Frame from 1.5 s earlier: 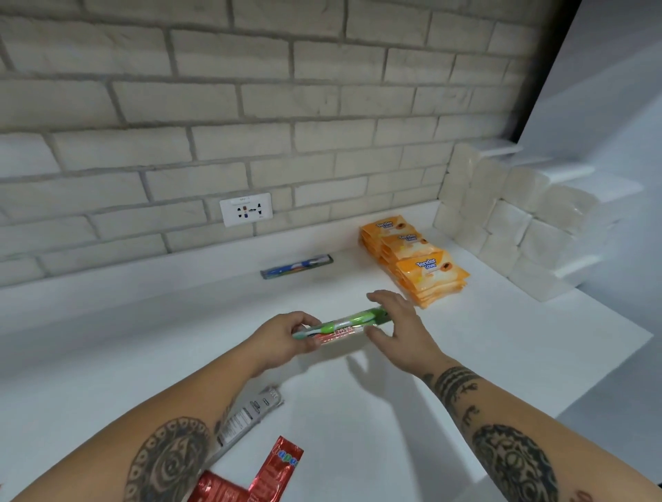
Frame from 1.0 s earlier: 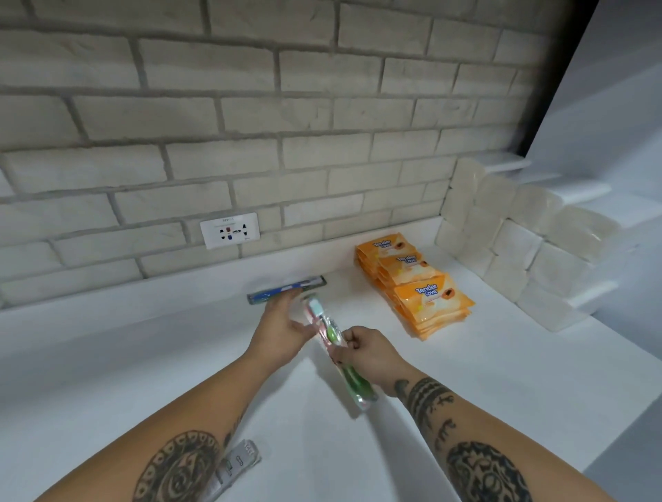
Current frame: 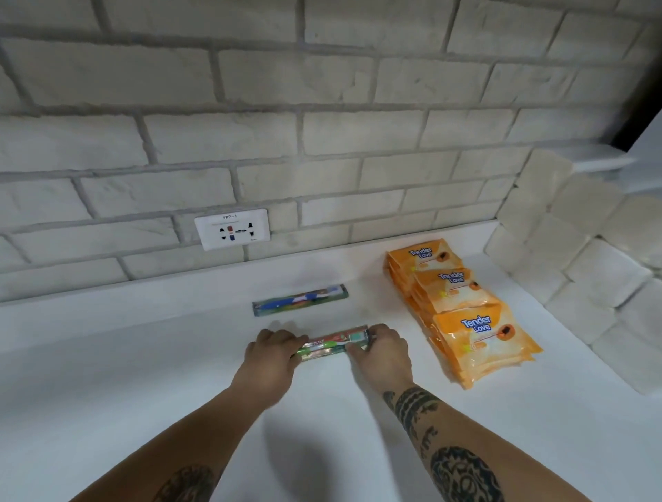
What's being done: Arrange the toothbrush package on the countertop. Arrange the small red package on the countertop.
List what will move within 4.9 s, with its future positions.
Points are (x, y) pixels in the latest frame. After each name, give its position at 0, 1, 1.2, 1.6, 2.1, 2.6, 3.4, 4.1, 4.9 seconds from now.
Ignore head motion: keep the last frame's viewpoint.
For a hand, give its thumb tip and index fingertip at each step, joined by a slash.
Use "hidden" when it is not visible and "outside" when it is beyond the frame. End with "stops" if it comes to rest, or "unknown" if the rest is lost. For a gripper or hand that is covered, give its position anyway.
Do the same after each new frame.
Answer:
green toothbrush package: (331, 343) (314, 313) (308, 317) stops
yellow toothbrush package: outside outside outside outside outside (267, 452) (323, 379) (315, 340) (312, 337)
left hand: (299, 351)/(306, 333) (279, 324)/(292, 306) (260, 343)/(271, 329) outside/(200, 486) outside (228, 475)/(240, 450) (285, 392)/(291, 380) (283, 346)/(287, 339) (241, 492)/(251, 457)
right hand: (351, 343)/(365, 335) (355, 325)/(348, 292) (330, 351)/(322, 333) outside (215, 500)/(232, 499) (318, 427)/(322, 416) (365, 359)/(372, 353) (354, 320)/(356, 321) (265, 501)/(276, 475)

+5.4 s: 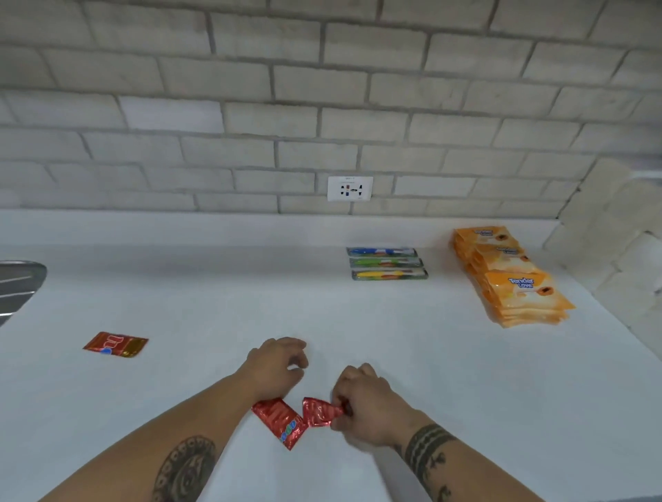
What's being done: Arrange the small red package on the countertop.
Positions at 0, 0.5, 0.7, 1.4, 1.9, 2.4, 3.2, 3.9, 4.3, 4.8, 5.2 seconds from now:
small red sachet: (323, 412) (356, 366) (354, 339) (308, 293) (308, 259) (304, 252) stops
small red and gold sachet: (116, 345) (116, 345) (116, 345) (116, 345) hidden hidden (118, 342) (172, 304) (270, 273) (304, 269) (307, 255)
left hand: (301, 371)/(307, 366) (341, 350)/(346, 360) (331, 339)/(338, 331) (291, 305)/(300, 295) (296, 266)/(302, 261) (301, 263)/(302, 249) (113, 346)/(126, 331) (164, 316)/(158, 307) (261, 270)/(257, 273) (294, 276)/(295, 266) (305, 261)/(305, 252)
right hand: (331, 424)/(334, 409) (364, 372)/(370, 367) (359, 359)/(370, 342) (310, 310)/(317, 295) (313, 276)/(310, 258) (308, 267)/(312, 248) (129, 343)/(146, 329) (185, 311)/(189, 301) (288, 274)/(290, 269) (305, 287)/(304, 278) (309, 268)/(310, 265)

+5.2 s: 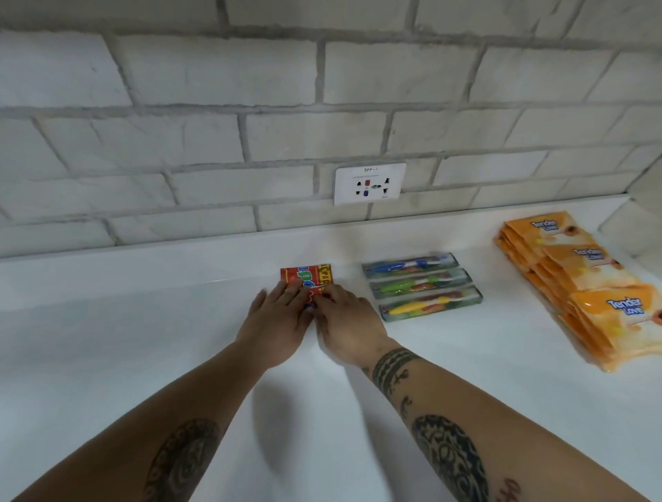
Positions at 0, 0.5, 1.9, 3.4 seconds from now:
small red and gold sachet: (312, 295) (314, 298) (312, 329) (312, 329)
small red sachet: hidden hidden outside (324, 344)
left hand: (311, 306)/(306, 284) (303, 315)/(303, 292) outside (318, 326)/(322, 317)
right hand: (318, 313)/(316, 304) (326, 328)/(322, 308) outside (330, 336)/(332, 337)

